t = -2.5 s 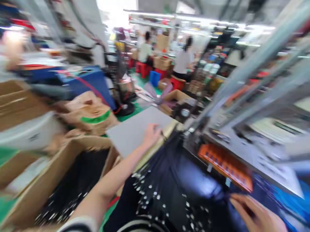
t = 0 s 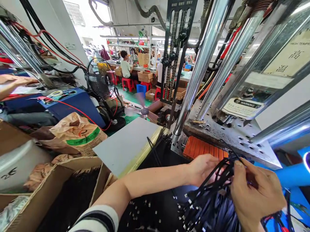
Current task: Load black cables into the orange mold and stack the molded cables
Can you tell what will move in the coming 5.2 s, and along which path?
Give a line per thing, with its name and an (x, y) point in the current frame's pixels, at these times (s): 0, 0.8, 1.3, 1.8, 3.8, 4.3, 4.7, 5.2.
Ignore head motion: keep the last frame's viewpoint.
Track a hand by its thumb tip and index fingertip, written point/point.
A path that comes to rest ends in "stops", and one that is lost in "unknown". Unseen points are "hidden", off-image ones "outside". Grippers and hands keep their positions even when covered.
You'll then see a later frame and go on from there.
bundle of molded black cables: (209, 184) (148, 149) (129, 138) stops
flat black cable: hidden hidden (156, 157) (165, 157) hidden (194, 144) stops
flat black cable: hidden hidden hidden hidden hidden (159, 161) (160, 157) (173, 142)
flat black cable: hidden hidden hidden hidden hidden (237, 194) (245, 192) (201, 159)
right hand: (239, 163)/(241, 158) outside (165, 177)/(166, 173) (168, 174)/(171, 177) (206, 145)/(207, 146) (231, 179)/(235, 190) (243, 177)/(244, 180) (199, 159)/(197, 165)

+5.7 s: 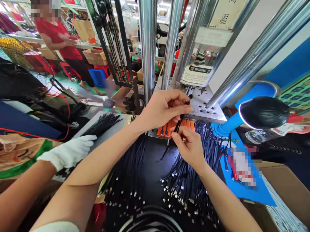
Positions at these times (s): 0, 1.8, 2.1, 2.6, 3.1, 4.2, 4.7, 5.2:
flat black cable: hidden hidden (138, 146) (146, 142) (178, 129) (176, 135) (178, 132) (178, 129)
flat black cable: hidden hidden (200, 155) (179, 145) (181, 130) (180, 129) (182, 133) (182, 130)
left hand: (196, 108)/(189, 107) (165, 117)/(164, 113) (147, 130)/(144, 131) (157, 127)/(159, 125) (203, 114)/(183, 117) (179, 150)/(185, 138) (186, 122)/(184, 119) unknown
right hand: (172, 135)/(170, 138) (191, 130)/(193, 130) (198, 143)/(201, 149) (179, 144)/(175, 148) (175, 146)/(171, 148) (183, 125)/(181, 124) (186, 122)/(184, 122) (185, 122)/(185, 125)

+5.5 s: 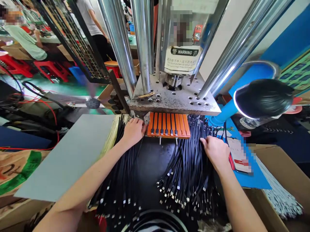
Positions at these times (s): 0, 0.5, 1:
flat black cable: (138, 145) (131, 146) (156, 163)
flat black cable: (203, 148) (201, 145) (172, 150)
left hand: (147, 124)/(144, 124) (140, 128)/(141, 127) (172, 121)/(177, 120)
right hand: (200, 137)/(204, 143) (198, 138)/(197, 136) (170, 132)/(169, 141)

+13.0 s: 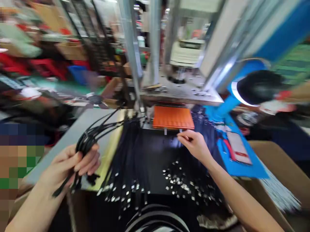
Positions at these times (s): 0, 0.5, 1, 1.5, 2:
flat black cable: hidden hidden (132, 146) (134, 133) (155, 118)
flat black cable: hidden (192, 140) (199, 138) (160, 143) (159, 118)
right hand: (176, 135)/(174, 136) (191, 135)/(198, 140) (194, 132)/(198, 138) (157, 143)/(151, 146) (154, 137)/(154, 139)

